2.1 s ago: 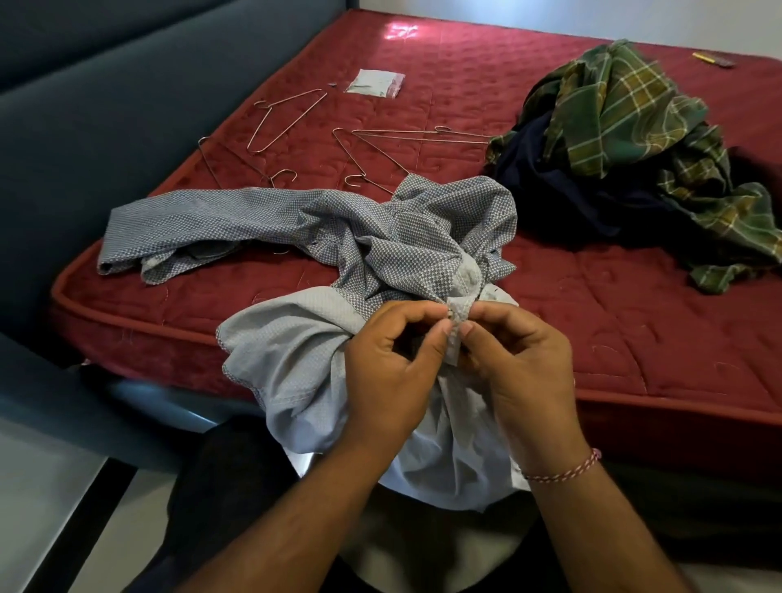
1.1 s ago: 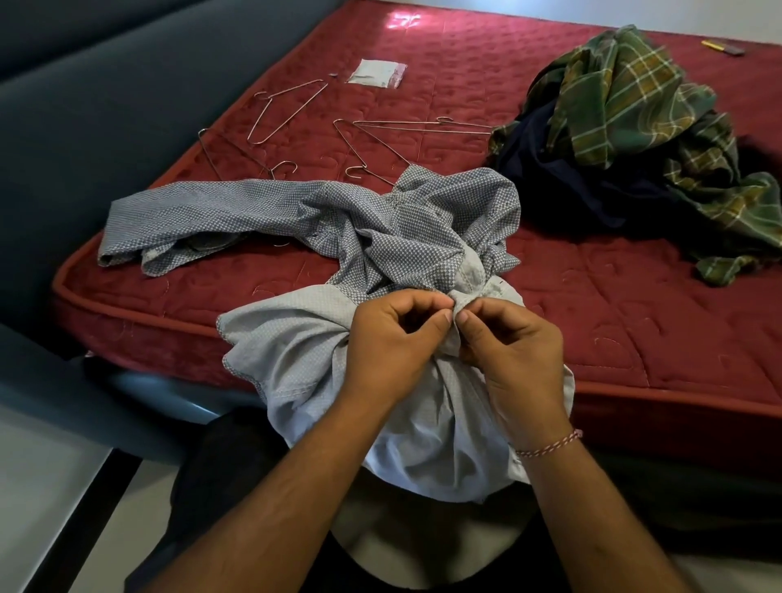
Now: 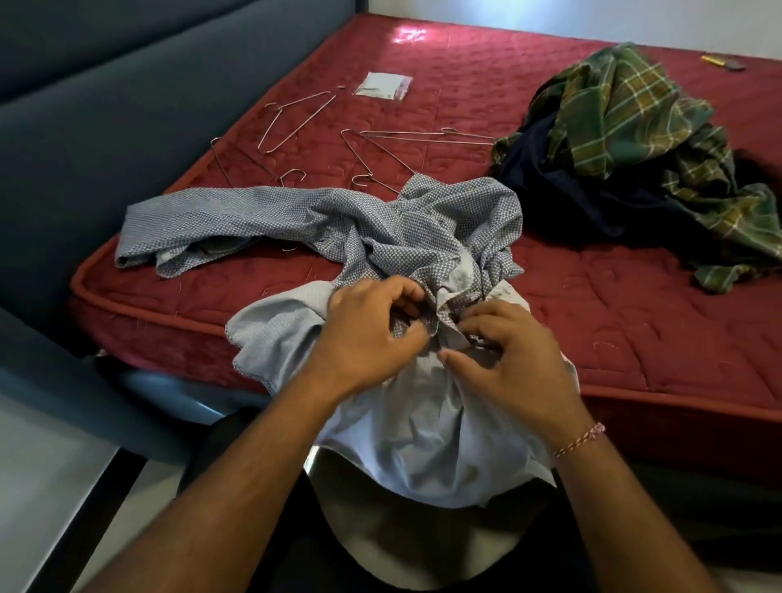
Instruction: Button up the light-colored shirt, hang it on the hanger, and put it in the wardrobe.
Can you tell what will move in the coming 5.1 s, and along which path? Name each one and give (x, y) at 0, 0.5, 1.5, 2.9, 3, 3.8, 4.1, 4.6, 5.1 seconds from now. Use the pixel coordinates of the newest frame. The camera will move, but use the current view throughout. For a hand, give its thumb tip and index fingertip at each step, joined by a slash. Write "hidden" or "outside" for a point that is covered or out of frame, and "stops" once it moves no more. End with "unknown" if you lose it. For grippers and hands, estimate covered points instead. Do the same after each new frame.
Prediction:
light checked shirt: (403, 279) (436, 291) (431, 253) (425, 259) (426, 260) (426, 264) stops
left hand: (425, 324)/(425, 304) (420, 183)/(419, 177) (451, 288)/(453, 274) (453, 295)/(447, 300) (451, 294)/(448, 300) (452, 289)/(459, 297) (451, 288)/(460, 296) (455, 290)/(457, 297) (437, 316)/(441, 302)
right hand: (444, 349)/(452, 337) (556, 175)/(556, 186) (462, 289)/(463, 289) (460, 296)/(462, 296) (459, 296)/(461, 298) (455, 297)/(466, 294) (461, 293)/(468, 292) (470, 295)/(471, 295) (458, 330)/(466, 328)

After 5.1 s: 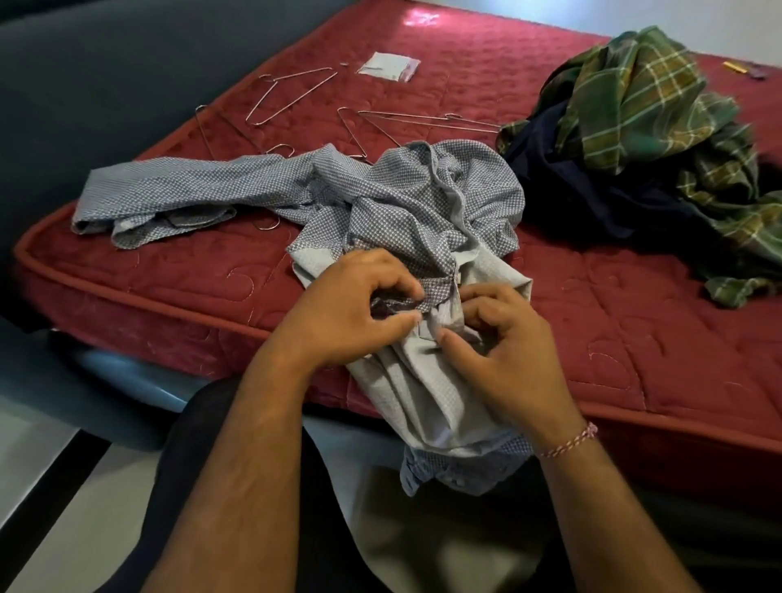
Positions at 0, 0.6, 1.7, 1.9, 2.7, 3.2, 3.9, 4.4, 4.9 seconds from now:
light checked shirt: (409, 257) (409, 274) (417, 242) (416, 250) (412, 250) (416, 257) (412, 257) (416, 259) (418, 260)
left hand: (417, 312)/(423, 296) (341, 237)/(357, 222) (421, 263)/(441, 257) (436, 276)/(456, 275) (430, 278)/(425, 281) (446, 288)/(442, 292) (424, 279)/(423, 283) (449, 297)/(443, 302) (443, 296)/(444, 300)
right hand: (439, 330)/(448, 328) (519, 264)/(528, 272) (452, 289)/(459, 304) (450, 306)/(454, 317) (452, 310)/(460, 316) (451, 305)/(459, 313) (455, 308)/(463, 317) (458, 311)/(462, 316) (470, 307)/(460, 299)

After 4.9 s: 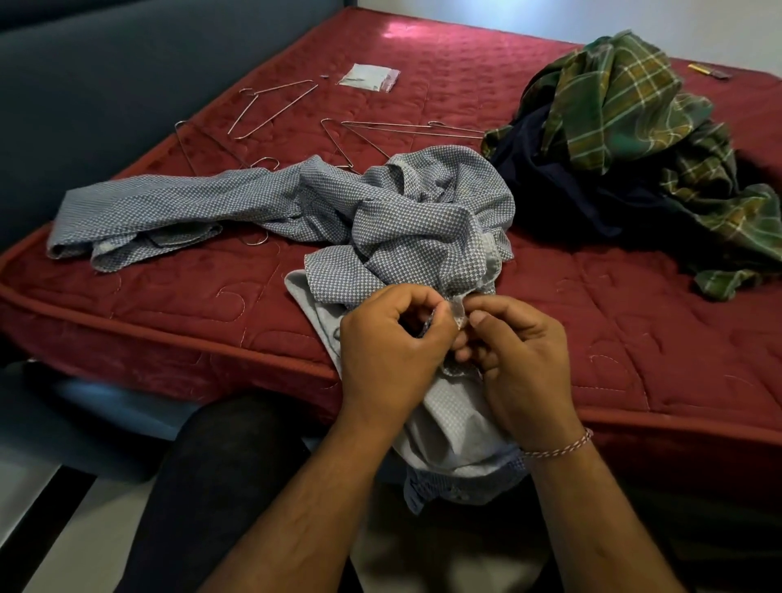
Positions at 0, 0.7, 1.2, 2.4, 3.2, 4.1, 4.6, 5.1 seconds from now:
light checked shirt: (415, 269) (409, 274) (410, 266) (368, 274) (388, 306) (401, 280) (413, 270) (436, 272)
wire hanger: (220, 164) (220, 164) (220, 164) (203, 138) (274, 81) (362, 74) (413, 87) (522, 60)
left hand: (444, 304)/(444, 308) (439, 301)/(445, 304) (436, 304)/(442, 315) (279, 179)/(240, 134) (248, 210)/(276, 218) (190, 86)/(225, 108) (277, 86)/(289, 123) (424, 49)/(426, 55)
right hand: (470, 313)/(461, 306) (449, 319)/(455, 314) (521, 249)/(525, 250) (380, 225)/(385, 213) (471, 286)/(469, 271) (553, 126)/(552, 156) (512, 27)/(512, 57) (573, 17)/(556, 93)

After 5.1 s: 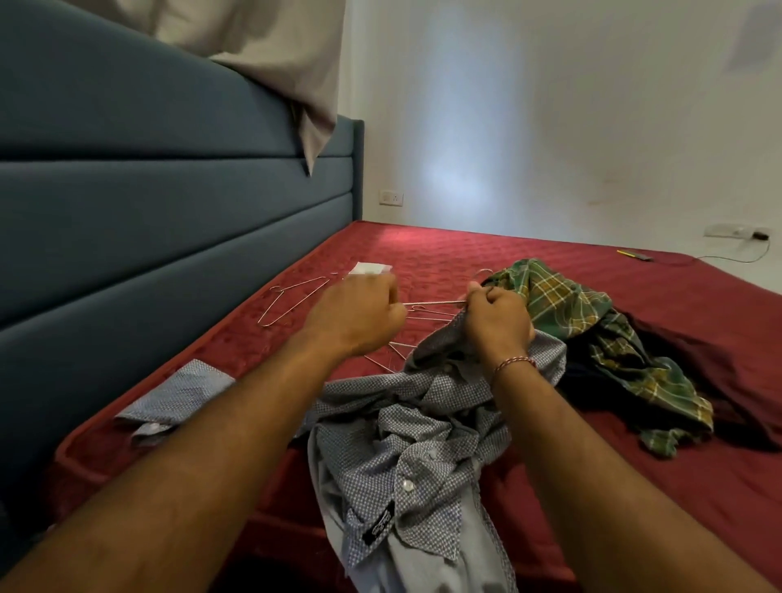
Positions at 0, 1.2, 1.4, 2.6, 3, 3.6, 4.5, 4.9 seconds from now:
light checked shirt: (409, 440) (406, 435) (406, 438) (416, 467) (421, 472) (410, 468) stops
wire hanger: (446, 308) (452, 329) (446, 337) (440, 415) (413, 398) stops
left hand: (389, 303)/(392, 304) (366, 313)/(373, 320) (349, 317)/(365, 312) (419, 402)/(421, 382) (418, 420)/(401, 424) (414, 404)/(410, 404) (412, 413)/(414, 415) (410, 417)/(411, 421)
right hand: (477, 279)/(475, 318) (504, 313)/(492, 334) (512, 331)/(504, 353) (464, 410)/(467, 423) (463, 406)/(469, 412) (426, 402)/(440, 382) (422, 417)/(432, 393) (413, 423)/(422, 394)

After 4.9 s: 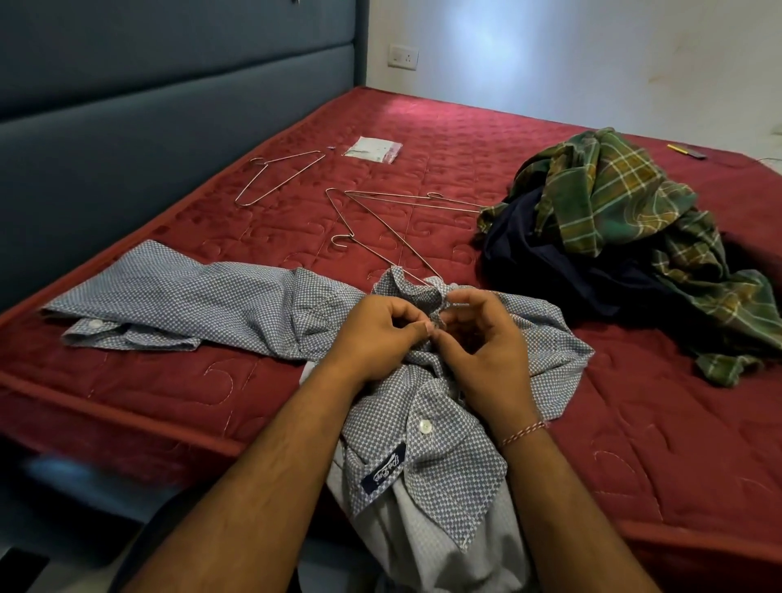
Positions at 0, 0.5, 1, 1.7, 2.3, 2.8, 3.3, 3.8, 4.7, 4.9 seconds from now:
light checked shirt: (422, 391) (416, 398) (425, 397) (422, 401) (421, 398) (437, 396) (438, 378) (443, 383) (439, 403) (434, 405)
wire hanger: (436, 298) (436, 298) (436, 298) (436, 298) (436, 298) (451, 287) (465, 277) (480, 310) (498, 369) (489, 374)
left hand: (428, 326)/(430, 331) (422, 330)/(424, 337) (442, 332)/(442, 326) (436, 332)/(435, 340) (439, 341)/(439, 342) (424, 314)/(429, 319) (434, 274)/(421, 268) (418, 277)/(419, 301) (436, 287)/(424, 307) (427, 288)/(414, 312)
right hand: (434, 334)/(450, 299) (433, 340)/(433, 307) (450, 340)/(472, 327) (455, 341)/(459, 327) (445, 349)/(454, 315) (446, 330)/(472, 317) (518, 274)/(511, 276) (529, 298)/(516, 304) (548, 325)/(539, 341) (541, 343)/(532, 340)

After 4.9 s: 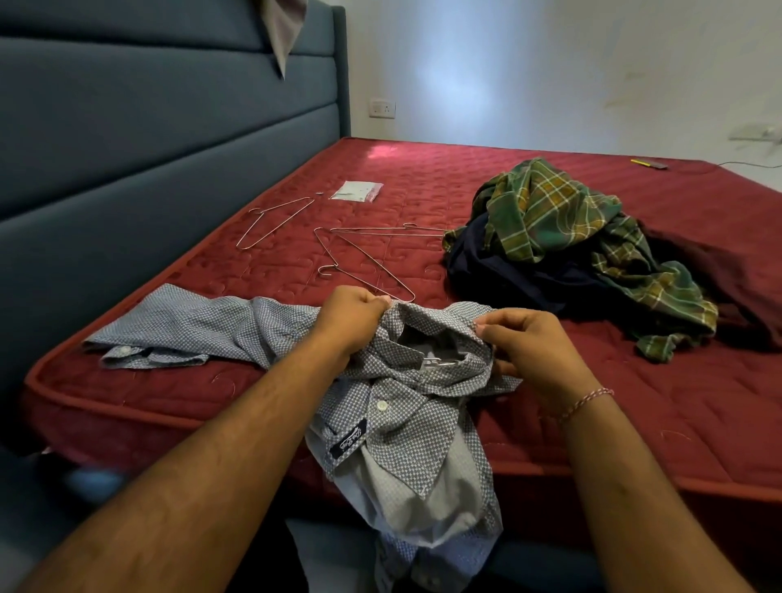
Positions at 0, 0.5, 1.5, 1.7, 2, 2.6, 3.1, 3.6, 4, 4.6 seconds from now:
light checked shirt: (400, 391) (404, 391) (402, 386) (399, 386) (395, 381) (392, 382) (388, 377) stops
wire hanger: (437, 359) (436, 336) (436, 326) (439, 316) (422, 299) (413, 316) (408, 313) (427, 297) (420, 297) (400, 295)
left hand: (388, 298)/(380, 319) (452, 293)/(448, 286) (422, 272)/(416, 271) (407, 333)/(415, 313) (374, 309)/(386, 295) (356, 333)/(340, 332) (334, 290)/(338, 288) (343, 248)/(357, 251) (339, 248)/(355, 249) (319, 241)/(323, 224)
right hand: (477, 331)/(471, 330) (470, 311)/(477, 292) (458, 311)/(459, 314) (477, 297)/(478, 293) (478, 283)/(464, 282) (438, 291)/(442, 304) (430, 291)/(432, 295) (447, 279)/(448, 281) (440, 274)/(440, 279) (418, 269)/(426, 275)

